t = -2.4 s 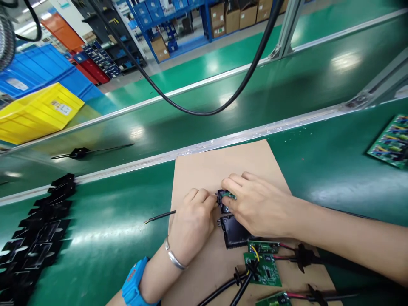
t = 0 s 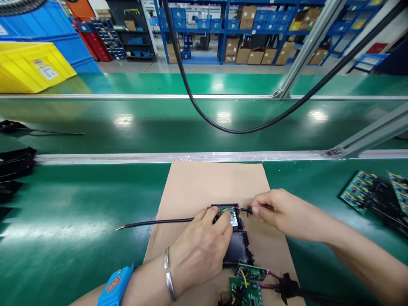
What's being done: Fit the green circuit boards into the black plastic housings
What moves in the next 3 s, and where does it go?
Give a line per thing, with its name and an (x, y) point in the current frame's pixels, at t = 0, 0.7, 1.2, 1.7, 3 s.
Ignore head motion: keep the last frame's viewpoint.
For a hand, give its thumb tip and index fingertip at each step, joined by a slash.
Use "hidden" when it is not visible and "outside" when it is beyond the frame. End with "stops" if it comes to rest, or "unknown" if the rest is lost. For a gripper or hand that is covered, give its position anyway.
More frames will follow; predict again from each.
green circuit board with black cables: (229, 216) (226, 214) (226, 219) (218, 217) (223, 221)
left hand: (219, 241)/(228, 231) (220, 240)/(235, 221) (215, 227)/(234, 215) (213, 227)/(221, 209) (220, 233)/(219, 213)
right hand: (253, 211)/(259, 223) (255, 214)/(247, 225) (252, 217)/(241, 213) (220, 216)/(218, 206) (226, 222)/(224, 217)

